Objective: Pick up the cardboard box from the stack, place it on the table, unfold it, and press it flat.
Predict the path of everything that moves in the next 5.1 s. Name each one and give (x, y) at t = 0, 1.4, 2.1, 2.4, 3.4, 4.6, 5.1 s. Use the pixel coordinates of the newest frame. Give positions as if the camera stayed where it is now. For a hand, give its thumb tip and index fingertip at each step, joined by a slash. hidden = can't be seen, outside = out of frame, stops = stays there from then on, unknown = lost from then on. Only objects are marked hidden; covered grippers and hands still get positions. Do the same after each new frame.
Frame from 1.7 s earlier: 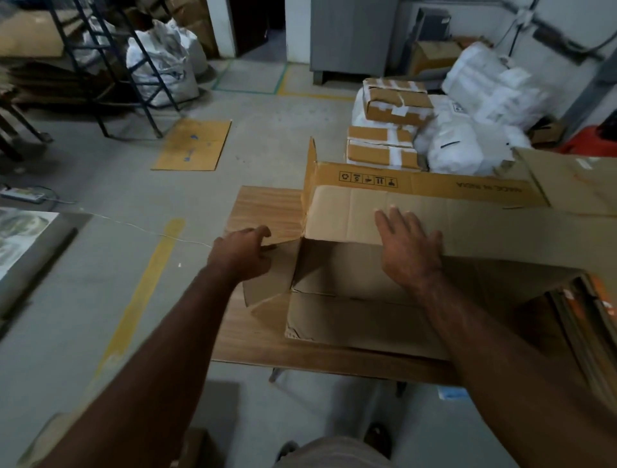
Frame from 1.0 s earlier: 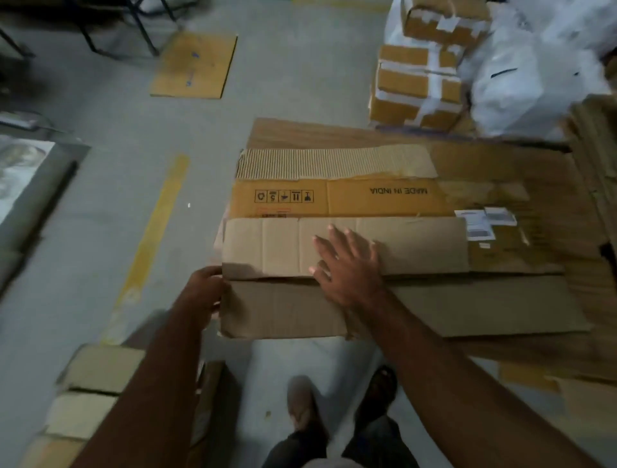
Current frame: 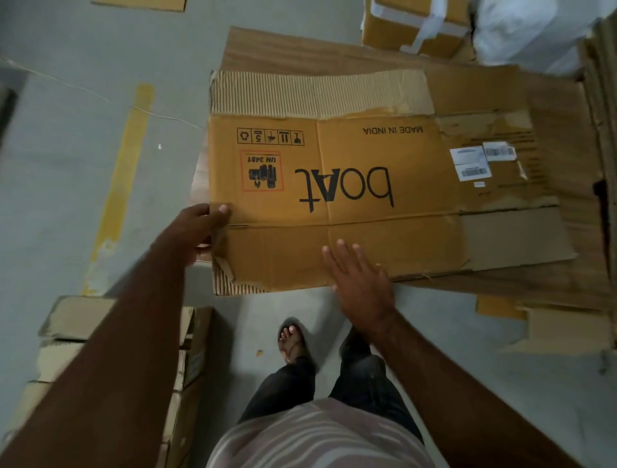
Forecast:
brown boAt cardboard box with white shipping labels: (381, 178) (561, 209) outside outside outside outside outside
left hand: (230, 206)/(229, 213) (435, 233)/(389, 244) (536, 318)/(494, 298) outside/(611, 340) outside outside outside
right hand: (333, 288)/(329, 243) (539, 294)/(566, 277) outside outside outside outside outside

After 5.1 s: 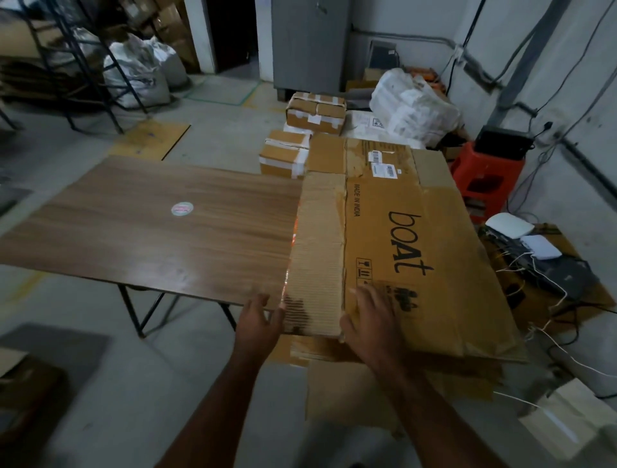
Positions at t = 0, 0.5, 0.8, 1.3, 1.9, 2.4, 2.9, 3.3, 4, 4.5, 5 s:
brown boAt cardboard box with white shipping labels: (395, 246) (364, 227) stops
brown boAt cardboard box: hidden outside outside outside outside outside outside outside (71, 195) (129, 185) (147, 184)
left hand: (286, 307)/(271, 303) (68, 319)/(74, 320) outside outside outside outside outside outside outside (43, 196)/(51, 196) (66, 199)/(71, 193)
right hand: (343, 313)/(349, 290) (110, 315)/(119, 298) outside outside outside outside outside outside outside/(63, 223) (95, 206)/(136, 209) (107, 201)/(151, 203)

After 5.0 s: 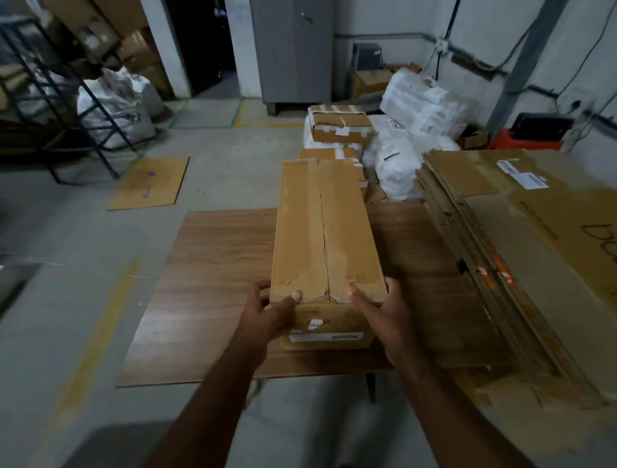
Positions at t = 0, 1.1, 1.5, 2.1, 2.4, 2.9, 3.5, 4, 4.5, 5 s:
brown boAt cardboard box: (325, 249) (346, 249) (318, 249) (293, 253) (295, 258) (316, 267) (305, 271) (314, 274) (325, 271) (324, 271)
left hand: (297, 297)/(282, 286) (312, 324)/(306, 304) (274, 348)/(288, 339) (225, 305)/(228, 306) (267, 220)/(261, 232) (318, 239)/(297, 212) (256, 277)/(251, 269) (257, 271)/(252, 255) (244, 246)/(217, 239) (201, 219)/(188, 225)
right hand: (347, 289)/(376, 276) (379, 327)/(392, 302) (313, 327)/(313, 271) (283, 286)/(296, 259) (319, 221)/(338, 223) (261, 290)/(283, 300) (289, 282)/(302, 264) (282, 254)/(290, 236) (286, 228)/(290, 228) (290, 214)/(295, 219)

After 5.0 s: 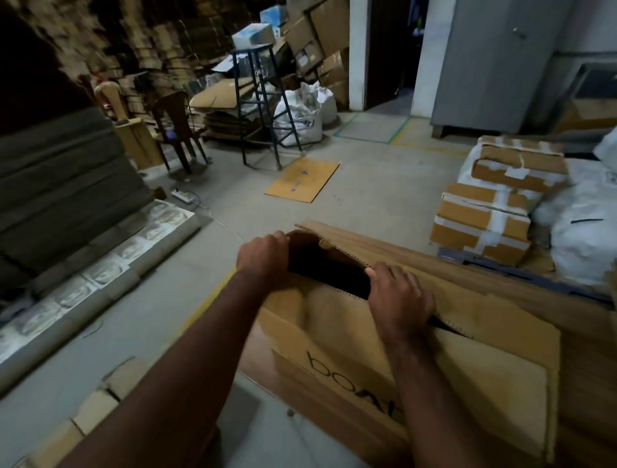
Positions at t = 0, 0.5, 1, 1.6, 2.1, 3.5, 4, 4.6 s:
brown boAt cardboard box: (400, 343) (390, 338) (327, 335) (356, 338) (361, 332) (398, 318) (401, 321) (388, 322)
left hand: (289, 243)/(278, 243) (287, 267)/(285, 269) (269, 234)/(295, 260) (280, 352)/(298, 278) (331, 397)/(346, 295) (383, 403)/(401, 311) (393, 380)/(386, 331) (325, 379)/(328, 329)
right hand: (377, 268)/(381, 275) (359, 298)/(366, 287) (327, 308)/(344, 339) (322, 390)/(349, 354) (398, 343)/(457, 336) (423, 266)/(443, 244) (423, 273)/(437, 265) (389, 396)/(426, 383)

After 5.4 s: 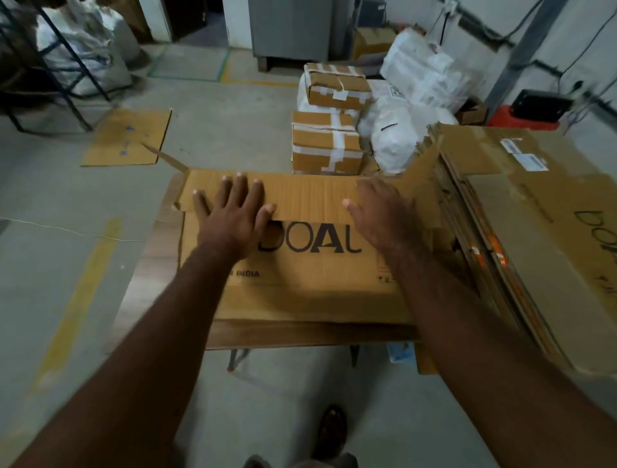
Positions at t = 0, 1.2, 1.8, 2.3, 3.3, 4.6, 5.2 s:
brown boAt cardboard box: (308, 246) (305, 213) (308, 223) (311, 234) (327, 231) (303, 235) (264, 268)
left hand: (268, 207)/(258, 180) (289, 270)/(299, 219) (291, 285)/(298, 227) (295, 208)/(289, 165) (320, 244)/(309, 209) (194, 265)/(172, 255) (126, 303)/(140, 317)
right hand: (347, 199)/(358, 183) (329, 286)/(326, 226) (327, 286)/(333, 229) (340, 194)/(347, 197) (432, 275)/(425, 236) (292, 222)/(302, 199) (230, 302)/(240, 272)

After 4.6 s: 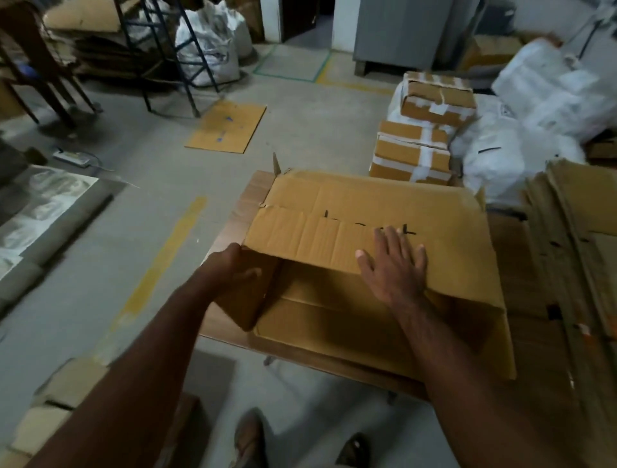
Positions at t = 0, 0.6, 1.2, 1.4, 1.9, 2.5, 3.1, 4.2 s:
brown boAt cardboard box: (371, 265) (322, 285) (313, 282) (311, 280) (327, 247) (396, 273) (431, 308) outside
left hand: (257, 270)/(240, 255) (194, 285)/(202, 301) (209, 278)/(209, 290) (210, 274)/(213, 282) (308, 313)/(312, 316) (327, 300)/(326, 302) (362, 353)/(343, 341) outside
right hand: (362, 249)/(378, 226) (282, 310)/(297, 282) (274, 371)/(290, 326) (285, 362)/(294, 317) (362, 305)/(411, 304) (472, 362)/(490, 366) (481, 376)/(488, 370) outside

